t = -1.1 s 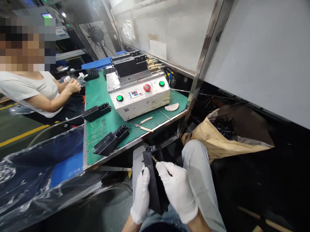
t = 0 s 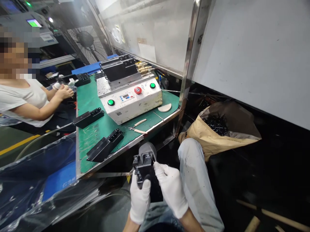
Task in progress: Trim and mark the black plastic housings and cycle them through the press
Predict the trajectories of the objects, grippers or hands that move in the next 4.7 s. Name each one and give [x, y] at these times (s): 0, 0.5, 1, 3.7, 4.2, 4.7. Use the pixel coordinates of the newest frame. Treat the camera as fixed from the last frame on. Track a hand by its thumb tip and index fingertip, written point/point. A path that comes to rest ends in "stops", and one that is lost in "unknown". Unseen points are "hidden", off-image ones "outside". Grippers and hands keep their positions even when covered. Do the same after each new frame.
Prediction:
black plastic housing: [144, 170] [147, 171] [148, 172] hidden hidden [134, 181]
trimming knife with cream handle: [156, 164] hidden hidden [156, 152] [140, 125] [146, 125]
blue marker pen: [160, 80] [160, 80] [160, 80] [160, 80] [160, 80] [163, 72]
left hand: [147, 176]/[143, 167] [150, 179]/[144, 166] [150, 181]/[142, 165] unknown
right hand: [155, 161]/[152, 176] [159, 160]/[155, 176] [160, 163]/[154, 176] [156, 149]/[153, 152] [147, 117]/[148, 112] [157, 71]/[161, 78]

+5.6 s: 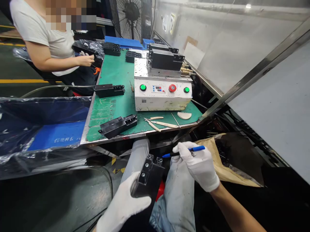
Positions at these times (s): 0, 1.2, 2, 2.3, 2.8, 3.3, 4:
black plastic housing: [148, 187] [143, 185] [135, 171] [129, 159] [128, 160] [122, 158] [110, 160]
blue marker pen: hidden [166, 167] [167, 183] [144, 220] [155, 221] [163, 214] [145, 220]
left hand: [150, 197]/[151, 178] [148, 194]/[148, 178] [144, 169]/[141, 165] [135, 156]/[131, 153] [133, 155]/[130, 151] [101, 150]/[129, 147] [116, 145]/[128, 139]

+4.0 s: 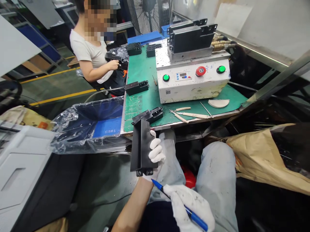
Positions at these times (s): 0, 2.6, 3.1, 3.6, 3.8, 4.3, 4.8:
black plastic housing: [143, 147] [137, 81] [142, 86] [139, 90] stops
black plastic housing: [148, 116] [148, 116] [148, 116] [152, 124] [155, 133] [162, 133] [162, 130]
blue marker pen: [179, 205] [222, 164] [219, 169] [200, 173] [192, 193] [193, 188] [188, 189]
left hand: [147, 135]/[156, 130] [137, 93]/[133, 88] [142, 90]/[140, 85] [155, 126]/[153, 124] [160, 133]/[158, 131] [166, 132]/[163, 129] [158, 128]/[163, 127]
right hand: [177, 194]/[165, 189] [217, 157]/[210, 158] [214, 163]/[207, 160] [190, 169]/[187, 162] [183, 182]/[177, 173] [185, 179]/[179, 173] [181, 179]/[176, 174]

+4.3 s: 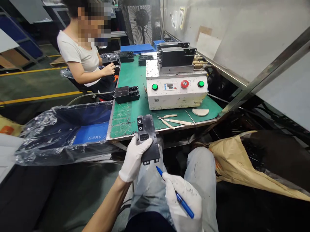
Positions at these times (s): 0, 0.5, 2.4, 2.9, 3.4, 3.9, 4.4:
black plastic housing: [148, 139] [148, 136] hidden hidden [149, 191] [157, 188] [161, 186]
blue marker pen: [174, 191] [170, 192] [183, 157] [182, 157] [195, 159] [197, 161] [187, 157]
left hand: [152, 138]/[149, 135] [145, 134]/[150, 132] unknown
right hand: [168, 183]/[162, 178] [164, 183]/[159, 178] [175, 149]/[170, 154] [176, 148]/[169, 154] [188, 150]/[182, 156] [190, 152]/[183, 159] [182, 150]/[175, 158]

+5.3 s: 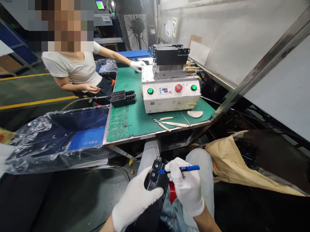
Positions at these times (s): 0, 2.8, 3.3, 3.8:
black plastic housing: [156, 187] [123, 94] stops
black plastic housing: [172, 56] hidden hidden [126, 126]
blue marker pen: [178, 169] [204, 86] [204, 88] hidden
right hand: [170, 160]/[165, 172] [202, 86]/[201, 91] [201, 88]/[200, 93] [179, 52]/[185, 43]

